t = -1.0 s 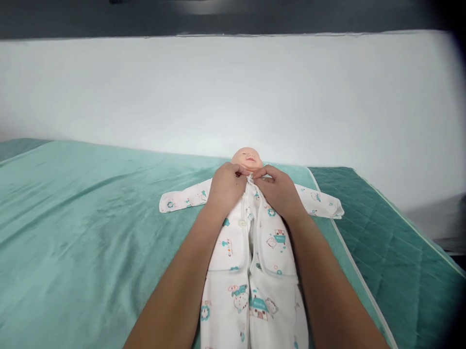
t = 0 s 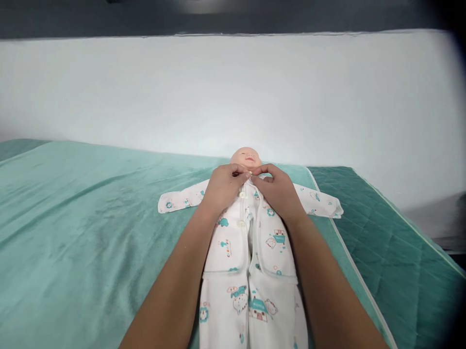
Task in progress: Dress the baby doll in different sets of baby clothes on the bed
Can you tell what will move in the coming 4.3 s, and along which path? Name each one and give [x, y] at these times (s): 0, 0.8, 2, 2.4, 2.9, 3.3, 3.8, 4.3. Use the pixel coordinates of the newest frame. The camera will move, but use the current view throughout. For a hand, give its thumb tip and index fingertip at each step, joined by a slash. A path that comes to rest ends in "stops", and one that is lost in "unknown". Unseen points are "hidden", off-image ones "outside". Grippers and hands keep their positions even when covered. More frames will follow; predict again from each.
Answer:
left hand: [251, 174]/[253, 177] [248, 175]/[251, 181] [247, 174]/[250, 172] [240, 175]/[249, 174] [245, 199]/[243, 200] [252, 200]/[251, 203] [252, 203]/[250, 201] [252, 205]/[250, 199]
right hand: [254, 178]/[255, 177] [256, 173]/[256, 183] [255, 173]/[250, 178] [264, 182]/[258, 180] [257, 203]/[262, 203] [262, 204]/[259, 205] [258, 208]/[254, 202] [255, 211]/[255, 203]

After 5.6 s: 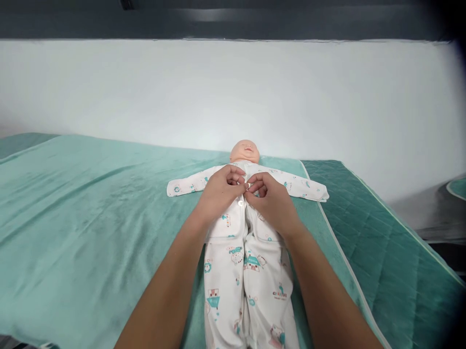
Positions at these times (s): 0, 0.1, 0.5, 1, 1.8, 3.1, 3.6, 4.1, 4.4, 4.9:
left hand: [248, 186]/[246, 176] [248, 186]/[245, 175] [247, 188]/[243, 175] [242, 181]/[244, 178] [246, 201]/[245, 201] [246, 180]/[247, 180] [246, 182]/[248, 182] [247, 183]/[249, 184] [245, 179]/[247, 184] [246, 206]/[244, 208]
right hand: [248, 193]/[248, 184] [247, 193]/[248, 184] [244, 193]/[249, 184] [249, 192]/[252, 183] [258, 206]/[259, 215] [257, 196]/[250, 187] [254, 198]/[249, 206] [258, 190]/[254, 200] [260, 189]/[257, 196] [254, 212]/[260, 218]

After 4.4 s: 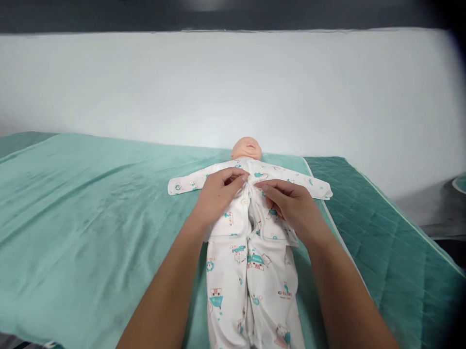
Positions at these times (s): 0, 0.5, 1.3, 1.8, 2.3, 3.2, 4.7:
left hand: [248, 176]/[249, 181] [249, 204]/[247, 206] [258, 206]/[253, 209] [253, 204]/[252, 205] [255, 204]/[250, 203] [249, 207]/[249, 207] [253, 203]/[250, 198]
right hand: [264, 186]/[260, 193] [258, 210]/[264, 216] [263, 211]/[264, 218] [259, 205]/[259, 209] [258, 205]/[256, 200] [255, 213]/[260, 212] [255, 201]/[254, 201]

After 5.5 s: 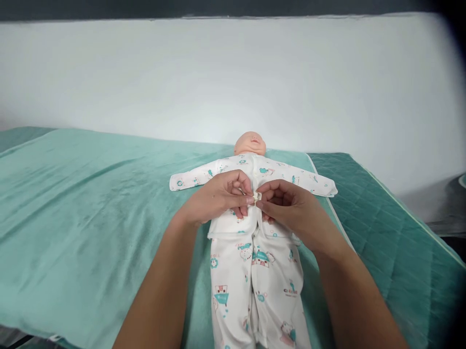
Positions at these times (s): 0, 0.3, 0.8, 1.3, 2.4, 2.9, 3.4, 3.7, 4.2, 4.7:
left hand: [261, 200]/[252, 195] [260, 201]/[253, 196] [258, 200]/[254, 198] [260, 201]/[254, 195] [258, 200]/[253, 194] [257, 203]/[254, 197] [260, 206]/[258, 200] [256, 198]/[254, 203] [256, 188]/[250, 202] [240, 164]/[241, 170]
right hand: [256, 201]/[257, 194] [260, 196]/[262, 193] [262, 201]/[262, 193] [260, 208]/[260, 196] [258, 204]/[261, 197] [261, 196]/[261, 194] [261, 193]/[261, 193] [262, 192]/[261, 193] [277, 184]/[277, 172] [261, 200]/[258, 172]

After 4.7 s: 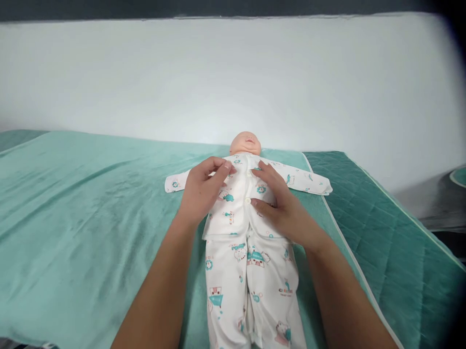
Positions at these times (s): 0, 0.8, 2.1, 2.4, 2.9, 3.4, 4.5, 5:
left hand: [233, 165]/[235, 171] [244, 188]/[252, 163] [169, 192]/[168, 178] [163, 192]/[168, 179] [162, 196]/[167, 180] [164, 196]/[165, 179] [164, 193]/[164, 184] [164, 193]/[164, 184]
right hand: [255, 201]/[252, 173] [260, 190]/[253, 182] [318, 193]/[322, 182] [318, 193]/[319, 184] [320, 200]/[322, 188] outside outside outside

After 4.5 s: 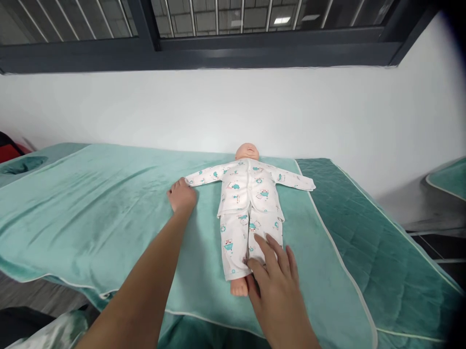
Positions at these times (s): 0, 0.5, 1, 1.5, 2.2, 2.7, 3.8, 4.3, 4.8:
white baby pants with teal prints: [250, 242] [250, 244] [252, 246] [251, 242] [250, 249] [253, 230] stops
cream baby garment with faint print: [62, 332] [62, 332] [62, 332] [62, 332] [62, 332] [62, 332] [62, 332] outside outside
left hand: [188, 187]/[187, 181] [187, 187]/[187, 181] [185, 189]/[183, 178] [228, 286]/[230, 276] [214, 293]/[218, 288] [228, 183]/[230, 183] [181, 220]/[185, 215] outside unknown
right hand: [256, 273]/[249, 268] [254, 293]/[244, 286] [262, 295]/[251, 274] [259, 282]/[249, 277] [263, 302]/[257, 301] [274, 179]/[271, 188] [284, 190]/[282, 191] unknown

